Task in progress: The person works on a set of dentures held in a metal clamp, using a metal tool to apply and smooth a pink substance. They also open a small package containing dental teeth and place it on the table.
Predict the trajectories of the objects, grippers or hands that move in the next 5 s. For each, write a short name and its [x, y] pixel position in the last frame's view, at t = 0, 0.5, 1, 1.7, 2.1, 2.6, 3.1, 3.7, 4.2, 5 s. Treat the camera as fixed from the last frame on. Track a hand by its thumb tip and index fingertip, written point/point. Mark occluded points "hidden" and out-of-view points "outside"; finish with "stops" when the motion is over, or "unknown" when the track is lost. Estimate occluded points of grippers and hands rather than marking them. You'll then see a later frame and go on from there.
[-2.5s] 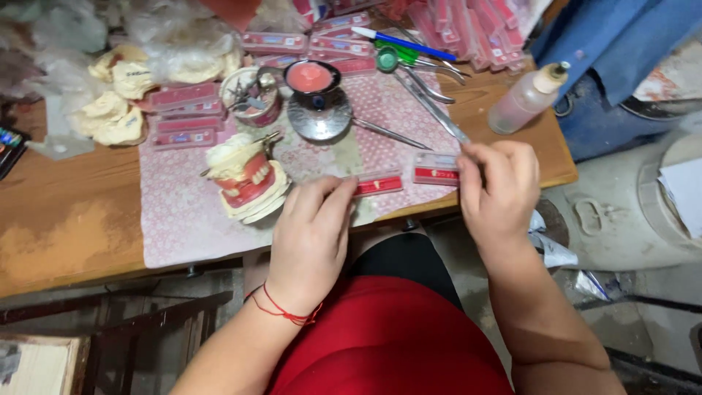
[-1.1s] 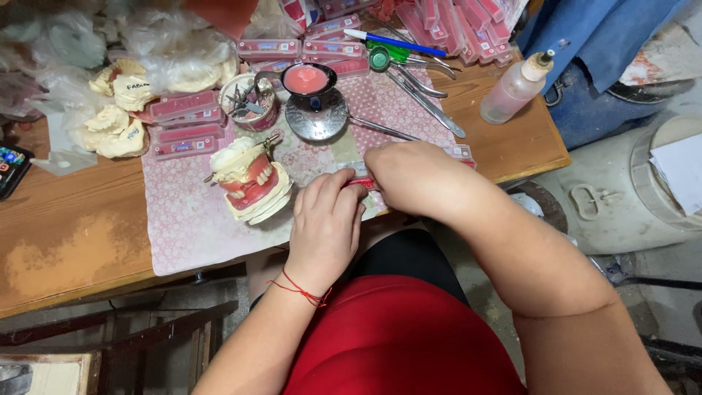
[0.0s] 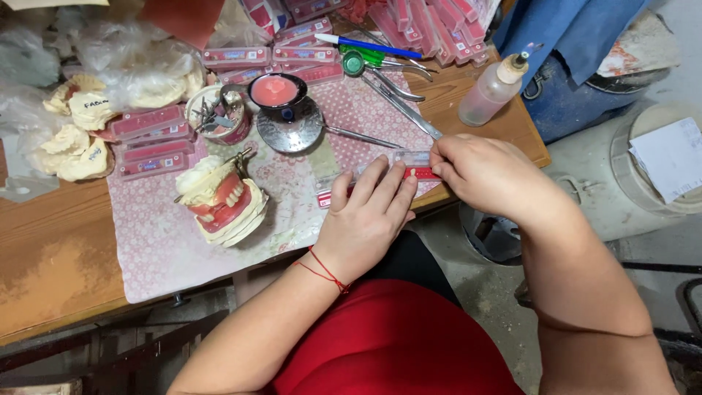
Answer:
denture model in metal clamp: [222, 199] [222, 199] [222, 199] [222, 199] [222, 199] [222, 199] [222, 199] [222, 199] [222, 199] [227, 216]
small clear and red teeth case: [326, 194] [326, 194] [326, 194] [326, 194] [326, 194] [326, 194] [319, 204] [545, 230] hidden hidden
small clear and red teeth case: [416, 167] [415, 165] [431, 168] [422, 171] [415, 173] [405, 21] hidden hidden hidden hidden
left hand: [414, 211]/[413, 180] [414, 212]/[413, 181] [410, 209]/[412, 183] [414, 212]/[410, 179] [411, 214]/[409, 179] [381, 284]/[378, 264] [319, 342]/[316, 329] [328, 320]/[327, 309] [333, 314]/[331, 306] [259, 253]/[176, 183]
right hand: [436, 166]/[447, 169] [435, 168]/[443, 169] [444, 154]/[446, 137] [442, 178]/[431, 177] [439, 180]/[429, 180] [421, 49]/[435, 56] [350, 210]/[331, 162] [538, 230]/[556, 214] [549, 203]/[550, 204] [380, 154]/[383, 153]

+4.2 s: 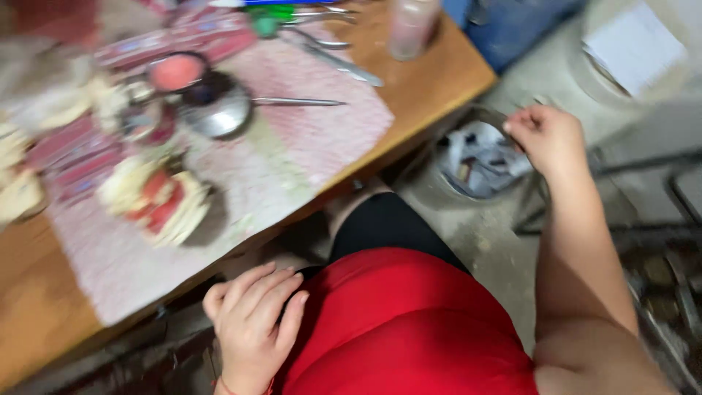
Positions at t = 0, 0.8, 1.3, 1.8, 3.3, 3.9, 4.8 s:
denture model in metal clamp: [156, 200] [167, 218] [176, 219] [169, 224] [190, 220] [182, 217] [187, 221]
thin metal wax spatula: [296, 102] [293, 113] [286, 113] [274, 92] [275, 96] [272, 98] [267, 101]
left hand: [304, 287]/[301, 280] [214, 247]/[94, 196] [197, 261]/[123, 195] [202, 271]/[113, 169] [208, 269]/[168, 176] [201, 273]/[155, 164] [206, 266]/[165, 173]
right hand: [507, 126]/[509, 127] [316, 116]/[319, 115] [276, 120]/[270, 113] [262, 86]/[250, 90] [268, 89]/[259, 93] [265, 89]/[254, 92] [262, 89]/[253, 95]

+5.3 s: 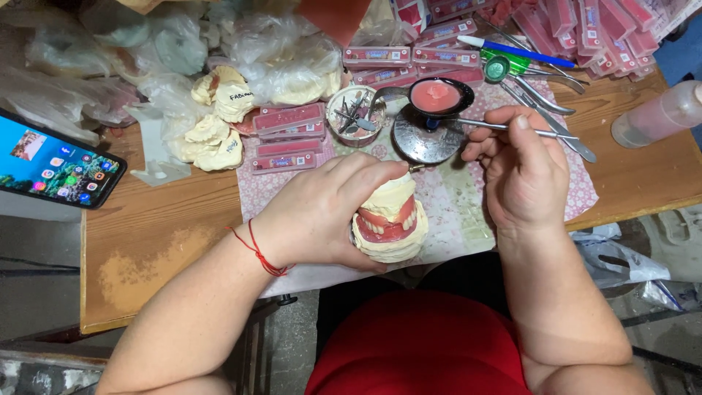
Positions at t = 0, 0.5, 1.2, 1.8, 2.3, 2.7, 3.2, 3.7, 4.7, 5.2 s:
thin metal wax spatula: [512, 128] [513, 128] [534, 124] [519, 120] [524, 176] [483, 231] [491, 222] [519, 114] [478, 214] [496, 206]
left hand: [381, 268]/[399, 169] [379, 271]/[400, 170] [382, 271]/[396, 166] [386, 279]/[397, 163] [393, 264]/[402, 168] [395, 259]/[405, 172] [391, 261]/[403, 172] [366, 260]/[393, 162] [381, 260]/[392, 171] [376, 263]/[394, 174]
right hand: [515, 118]/[492, 117] [515, 118]/[492, 117] [543, 114]/[521, 115] [528, 110]/[506, 110] [553, 168]/[528, 171] [494, 230]/[474, 230] [503, 221]/[487, 221] [529, 102]/[511, 105] [493, 208]/[468, 212] [495, 207]/[483, 207]

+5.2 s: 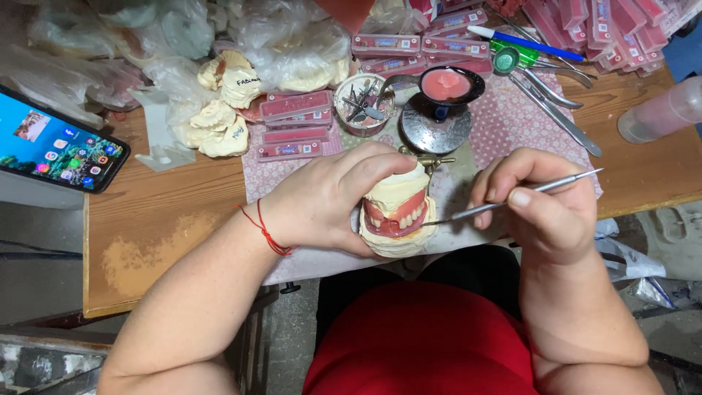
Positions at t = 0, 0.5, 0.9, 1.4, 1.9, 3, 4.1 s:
thin metal wax spatula: [511, 196] [538, 179] [537, 97] [532, 102] [487, 187] [549, 95] [533, 194]
left hand: [386, 253]/[408, 163] [385, 253]/[410, 162] [376, 254]/[404, 158] [376, 250]/[406, 160] [379, 253]/[412, 165] [371, 258]/[405, 157] [397, 250]/[403, 157]
right hand: [510, 197]/[496, 198] [527, 184]/[510, 185] [556, 81]/[531, 86] [557, 90]/[535, 93] [493, 176]/[476, 188] [564, 76]/[537, 82] [537, 178]/[509, 191]

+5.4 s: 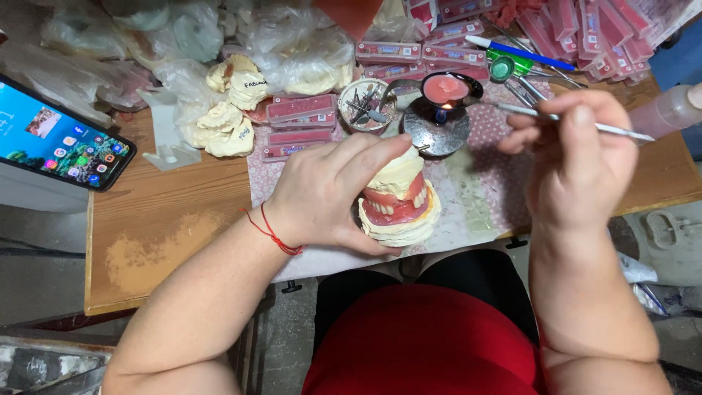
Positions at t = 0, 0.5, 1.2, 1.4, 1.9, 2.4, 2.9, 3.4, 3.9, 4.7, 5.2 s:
thin metal wax spatula: [562, 118] [524, 109] [498, 212] [513, 206] [509, 193] [535, 175] [513, 243] [524, 108] [523, 168] [495, 211] [545, 106]
left hand: [397, 246]/[401, 142] [408, 247]/[398, 138] [410, 239]/[410, 156] [413, 242]/[411, 160] [412, 243]/[410, 163] [408, 248]/[404, 157] [407, 249]/[405, 154] [411, 248]/[400, 140] [413, 243]/[405, 143] [417, 249]/[407, 153] [419, 251]/[398, 150]
right hand: [572, 107]/[553, 108] [540, 94]/[520, 101] [505, 209]/[483, 211] [525, 201]/[503, 206] [522, 186]/[503, 194] [551, 161]/[524, 171] [498, 234]/[484, 233] [542, 93]/[524, 99] [563, 149]/[532, 161] [510, 206]/[488, 209] [572, 94]/[549, 98]

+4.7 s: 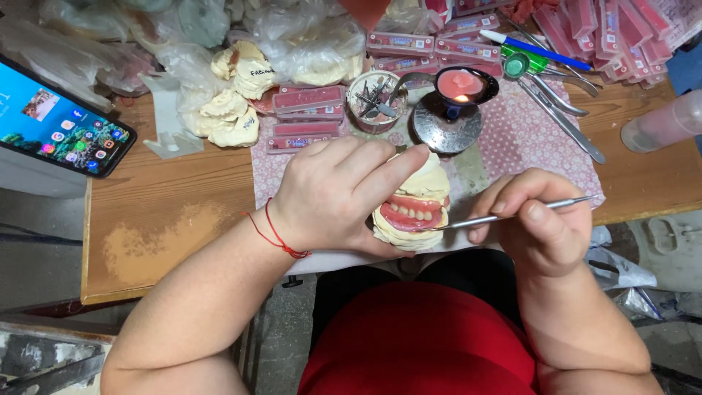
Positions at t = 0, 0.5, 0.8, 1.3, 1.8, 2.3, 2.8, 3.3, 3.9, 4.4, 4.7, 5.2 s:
thin metal wax spatula: [509, 214] [563, 107] [544, 105] [538, 185] [504, 237] [547, 111] [546, 157] [467, 238] [572, 133] [559, 135] [486, 231] [459, 262]
left hand: [426, 250]/[420, 151] [427, 252]/[411, 147] [428, 254]/[408, 147] [430, 247]/[411, 147] [429, 249]/[411, 150] [429, 248]/[402, 145] [433, 245]/[399, 148] [432, 246]/[397, 148] [434, 244]/[402, 145] [432, 245]/[400, 147] [433, 244]/[401, 146] [432, 233]/[402, 147]
right hand: [526, 210]/[501, 211] [593, 96]/[567, 99] [566, 91]/[536, 96] [568, 172]/[534, 179] [503, 240]/[478, 234] [561, 100]/[538, 99] [573, 146]/[539, 149] [465, 243]/[447, 231] [586, 127]/[565, 122] [572, 128]/[549, 126] [489, 231]/[467, 221] [451, 274]/[436, 254]

